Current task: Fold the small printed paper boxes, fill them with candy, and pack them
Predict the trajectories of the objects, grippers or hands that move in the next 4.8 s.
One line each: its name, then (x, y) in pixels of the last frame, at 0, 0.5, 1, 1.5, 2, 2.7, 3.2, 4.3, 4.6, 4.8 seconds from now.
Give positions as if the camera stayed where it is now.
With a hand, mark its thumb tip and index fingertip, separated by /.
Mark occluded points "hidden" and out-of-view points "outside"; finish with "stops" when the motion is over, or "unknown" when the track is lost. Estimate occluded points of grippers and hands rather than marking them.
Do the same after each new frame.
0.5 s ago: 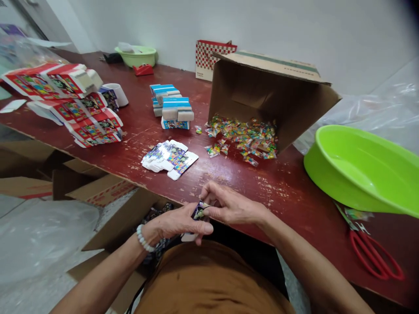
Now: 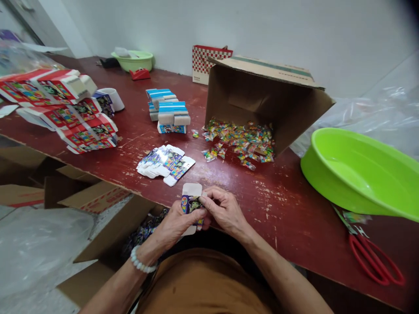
purple printed paper box: (192, 208) (193, 206) (194, 215) (192, 213) (191, 211) (174, 252) (177, 217) (181, 220) stops
colorful wrapped candy: (209, 155) (209, 155) (209, 155) (209, 155) (209, 155) (209, 165) (215, 180) hidden hidden hidden
left hand: (209, 210)/(206, 214) (196, 203)/(189, 189) (196, 201)/(187, 192) (188, 189)/(202, 211) (189, 190)/(204, 205) (169, 254)/(177, 235) (182, 218)/(187, 210) (184, 195)/(196, 199) (177, 191)/(198, 197) (177, 191)/(198, 203)
right hand: (203, 197)/(204, 205) (201, 196)/(201, 188) (198, 195)/(201, 194) (197, 196)/(197, 196) (195, 199)/(193, 201) (209, 169)/(208, 168) (215, 181)/(216, 178) (188, 203)/(189, 205) stops

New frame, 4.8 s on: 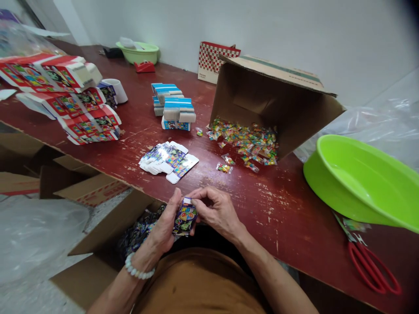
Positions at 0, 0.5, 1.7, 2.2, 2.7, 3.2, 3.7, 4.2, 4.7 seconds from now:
purple printed paper box: (184, 167) (184, 167) (207, 189) (199, 208) (202, 201) (200, 211) (195, 214) (193, 209) (193, 214)
left hand: (181, 189)/(202, 202) (186, 196)/(197, 194) (182, 187)/(184, 179) (210, 217)/(212, 220) (208, 202)/(199, 187) (201, 201)/(200, 195) (198, 196)/(201, 197) (188, 186)/(207, 197) (197, 193)/(203, 190)
right hand: (193, 201)/(190, 203) (188, 209)/(184, 211) (211, 167)/(210, 168) (209, 181)/(206, 172) (206, 190)/(207, 183) (207, 191)/(208, 195) (205, 195)/(201, 195) (200, 191)/(200, 191) (203, 192)/(200, 198)

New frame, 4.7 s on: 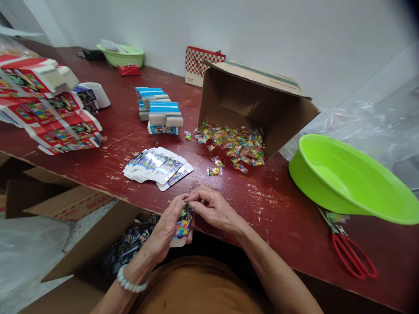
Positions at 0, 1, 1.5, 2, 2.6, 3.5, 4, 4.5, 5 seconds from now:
purple printed paper box: (183, 222) (175, 206) (189, 217) (186, 219) (183, 219) (179, 225) (137, 241) hidden hidden
purple printed paper box: hidden hidden hidden hidden hidden hidden hidden (181, 175) (201, 183)
colorful wrapped candy: (215, 171) (210, 188) (195, 203) hidden hidden hidden hidden hidden hidden
left hand: (186, 200)/(193, 196) (180, 209)/(177, 196) (197, 226)/(194, 212) (188, 203)/(196, 208) (181, 192)/(196, 198) (182, 196)/(198, 208) (138, 225)/(139, 211) (175, 177)/(172, 167) (177, 172)/(177, 167)
right hand: (192, 199)/(189, 205) (211, 188)/(207, 184) (201, 204)/(193, 191) (200, 197)/(196, 187) (193, 206)/(193, 210) (186, 214)/(181, 213) (183, 171)/(189, 165) (193, 172)/(195, 166) (219, 172)/(222, 174)

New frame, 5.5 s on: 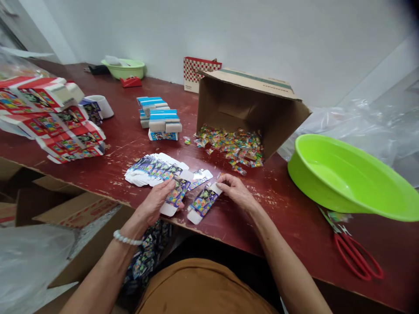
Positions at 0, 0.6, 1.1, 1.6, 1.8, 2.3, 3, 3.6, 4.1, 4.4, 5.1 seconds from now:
purple printed paper box: (177, 193) (190, 222) (188, 212) (195, 208) (192, 219) (188, 221) (190, 219) (185, 207) (176, 198) (191, 217) (184, 214)
purple printed paper box: (204, 201) (206, 218) stops
colorful wrapped candy: (224, 177) (224, 177) (224, 177) (224, 177) (224, 177) (224, 177) (224, 177) (224, 175) (193, 204) (201, 196) hidden
left hand: (183, 182)/(182, 188) (196, 225)/(205, 223) (203, 210)/(202, 211) (197, 208)/(191, 190) (193, 204)/(195, 201) (189, 197)/(202, 209) (190, 197)/(200, 217) (194, 200)/(194, 196) (177, 188)/(168, 179) (192, 219)/(190, 202) (187, 192)/(196, 203)
right hand: (217, 183)/(218, 184) (192, 197)/(190, 188) (196, 203)/(192, 201) (200, 197)/(201, 190) (198, 197)/(202, 202) (197, 199)/(197, 201) (196, 199)/(196, 199) (219, 176)/(218, 173) (196, 198)/(196, 201) (201, 194)/(206, 185) (201, 192)/(202, 185)

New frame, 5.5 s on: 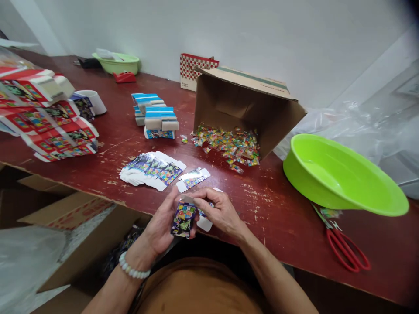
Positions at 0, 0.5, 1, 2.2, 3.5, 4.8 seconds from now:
purple printed paper box: (184, 219) (182, 219) (144, 227) hidden hidden hidden
purple printed paper box: (206, 217) (206, 217) (207, 208) (189, 224) (188, 226) (192, 210)
left hand: (183, 186)/(199, 201) (181, 189)/(197, 203) (145, 217)/(146, 204) (202, 224)/(204, 229) (186, 197)/(201, 205) (198, 203)/(196, 192)
right hand: (193, 201)/(189, 202) (187, 202)/(186, 204) (200, 208)/(205, 186) (198, 217)/(197, 196) (197, 207)/(199, 206) (220, 177)/(219, 168)

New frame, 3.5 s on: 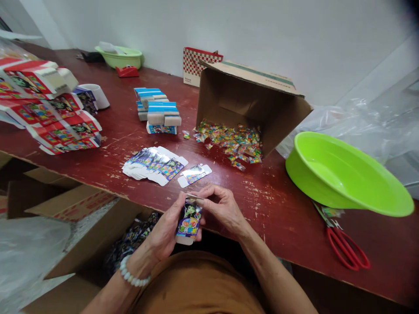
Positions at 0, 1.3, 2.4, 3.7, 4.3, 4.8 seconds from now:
purple printed paper box: (190, 219) (194, 203) (179, 202) (185, 219) (181, 220) (175, 222)
left hand: (188, 192)/(202, 200) (200, 198)/(197, 188) (186, 206)/(182, 196) (192, 195)/(197, 201) (187, 190)/(200, 191) (185, 191)/(196, 199)
right hand: (198, 201)/(201, 201) (222, 173)/(221, 164) (213, 185)/(213, 187) (193, 201)/(193, 203) (190, 206)/(187, 206) (190, 206)/(184, 210)

